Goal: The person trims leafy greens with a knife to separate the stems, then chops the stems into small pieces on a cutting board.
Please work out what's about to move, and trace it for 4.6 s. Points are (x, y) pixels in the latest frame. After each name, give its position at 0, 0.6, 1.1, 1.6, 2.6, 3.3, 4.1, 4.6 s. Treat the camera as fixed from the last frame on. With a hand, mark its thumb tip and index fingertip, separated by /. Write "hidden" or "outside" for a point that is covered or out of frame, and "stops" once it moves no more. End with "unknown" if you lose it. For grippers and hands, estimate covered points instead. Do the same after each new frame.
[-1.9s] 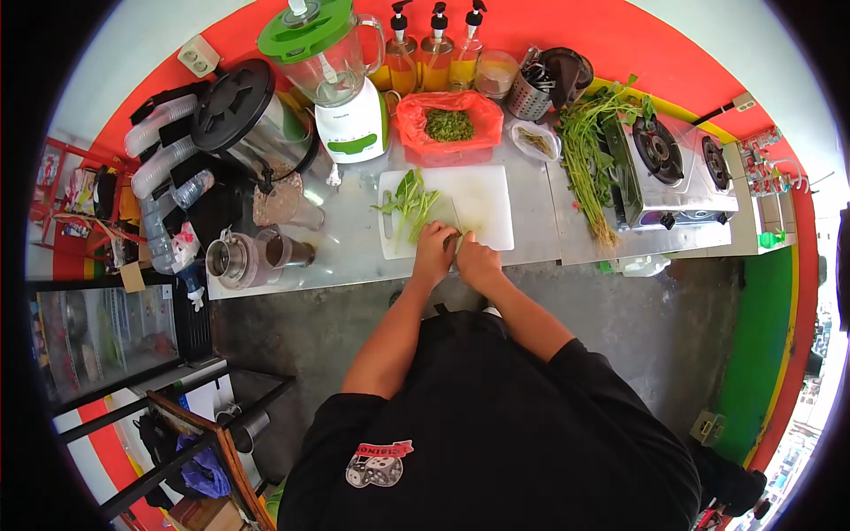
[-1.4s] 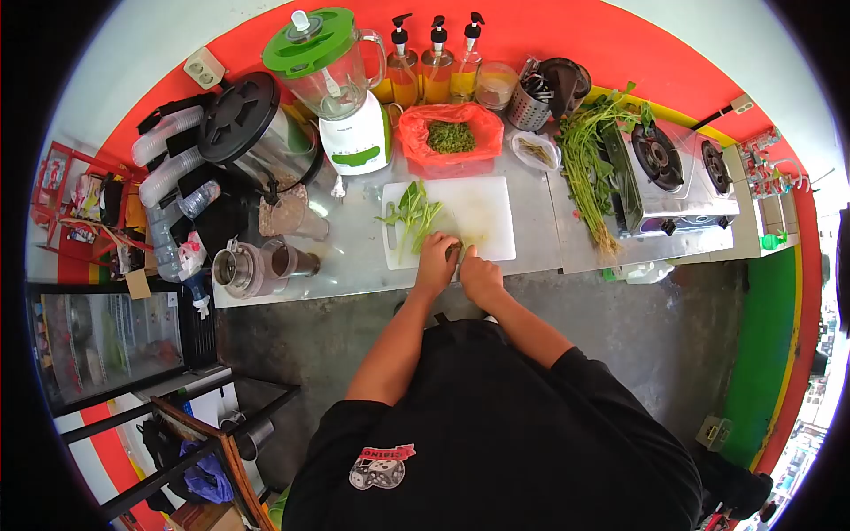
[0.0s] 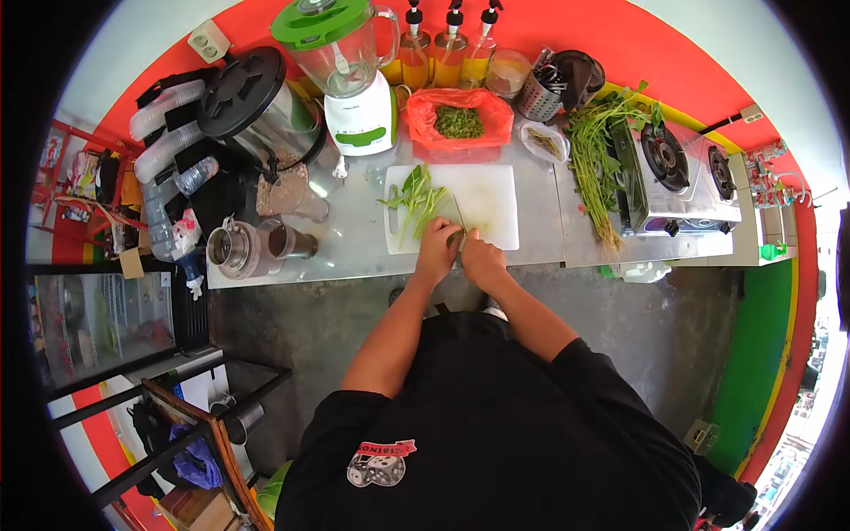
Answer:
kitchen knife: (462, 220) (460, 219) (459, 222) (460, 227) (459, 226) (457, 224) (484, 227) (497, 224)
green vegetable stem: (461, 230) (460, 230) (459, 234) (459, 234) (458, 237) (455, 236) (460, 233) (481, 223)
left hand: (459, 237)/(459, 231) (458, 238)/(458, 232) (457, 240)/(458, 238) (454, 239)/(455, 235) (453, 243)/(457, 240) (450, 239)/(452, 235) (458, 237)/(458, 234) (479, 228)/(481, 226)
right hand: (468, 249)/(475, 243) (467, 251)/(474, 243) (465, 253)/(473, 244) (467, 259)/(474, 248) (465, 256)/(470, 246) (466, 258)/(471, 246) (489, 256)/(496, 246) (500, 251)/(505, 243)

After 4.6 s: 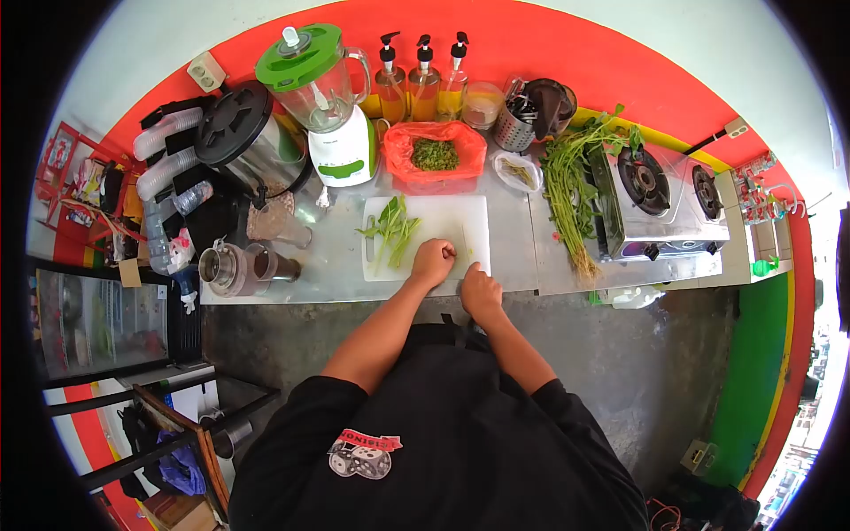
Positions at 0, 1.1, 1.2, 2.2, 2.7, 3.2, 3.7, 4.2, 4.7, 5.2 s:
kitchen knife: (469, 254) (458, 252) (457, 249) (456, 252) stops
right hand: (471, 279)/(476, 272) (461, 284)/(467, 274) (461, 283)/(467, 272) (460, 285)/(467, 274) stops

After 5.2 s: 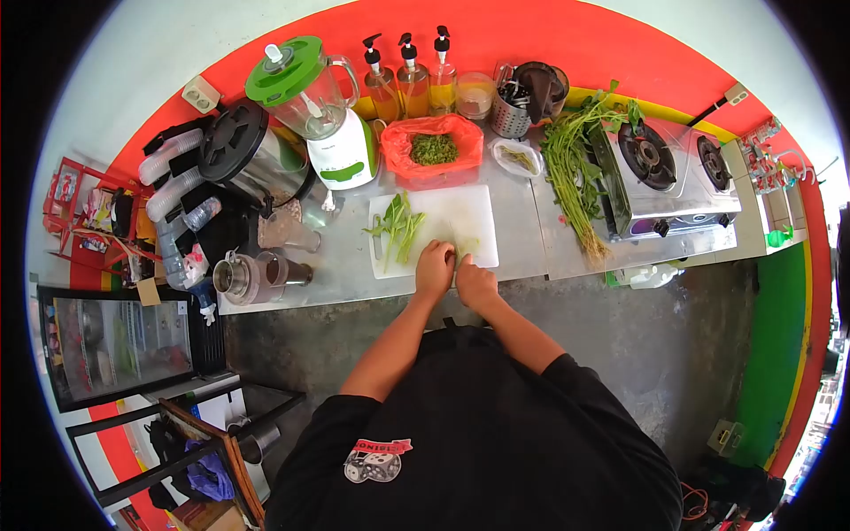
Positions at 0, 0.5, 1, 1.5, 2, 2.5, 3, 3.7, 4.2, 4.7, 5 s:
kitchen knife: (457, 246) (455, 245) (456, 250) (456, 248) (454, 245) (456, 255) (477, 248) (468, 250) (470, 253) stops
left hand: (452, 255)/(452, 254) (454, 257)/(454, 255) (450, 260)/(453, 257) (450, 262)/(453, 257) (448, 262)/(452, 256) (445, 268)/(445, 263) (445, 269)/(444, 264) (408, 253)/(403, 248) (405, 252)/(402, 250) (403, 251)/(400, 250) (396, 247)/(393, 247)
right hand: (465, 281)/(470, 270) (463, 275)/(469, 267) (464, 283)/(469, 272) (460, 280)/(468, 271) (462, 277)/(468, 267) (468, 285)/(474, 274) (484, 277)/(492, 269) (477, 279)/(484, 269) (479, 283)/(485, 271) (481, 279)/(489, 272) (485, 279)/(494, 273)

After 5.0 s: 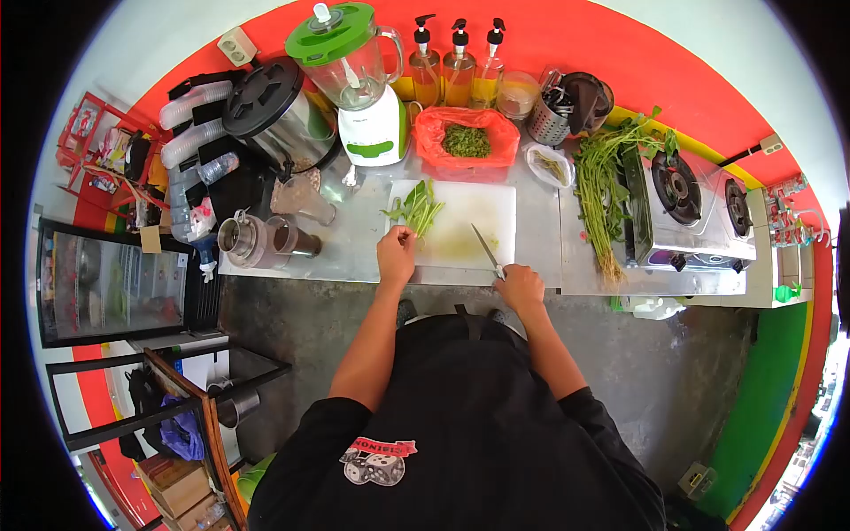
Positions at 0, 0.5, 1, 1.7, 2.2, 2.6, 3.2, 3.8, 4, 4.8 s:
kitchen knife: (490, 255) (493, 253) (493, 244) (482, 248) (480, 251) (499, 255) (488, 250) (483, 243) (483, 246) (481, 240)
green vegetable stem: hidden (415, 231) (462, 247) (469, 248) (466, 247) (471, 247) (479, 252) stops
left hand: (413, 234)/(410, 233) (420, 228)/(418, 224) (456, 253)/(456, 249) (447, 257)/(466, 246) (444, 257)/(469, 244) (460, 254)/(470, 248) (463, 260)/(475, 254) (457, 264)/(472, 255) (454, 264)/(472, 255) (446, 259)/(473, 253)
right hand: (498, 282)/(507, 277) (496, 279)/(510, 281) (491, 273)/(503, 272) (482, 273)/(491, 271) (477, 279)/(488, 280) (499, 281)/(509, 280) (491, 281)/(499, 273) (488, 281)/(496, 272) (486, 278)/(494, 269) (482, 274)/(490, 263)

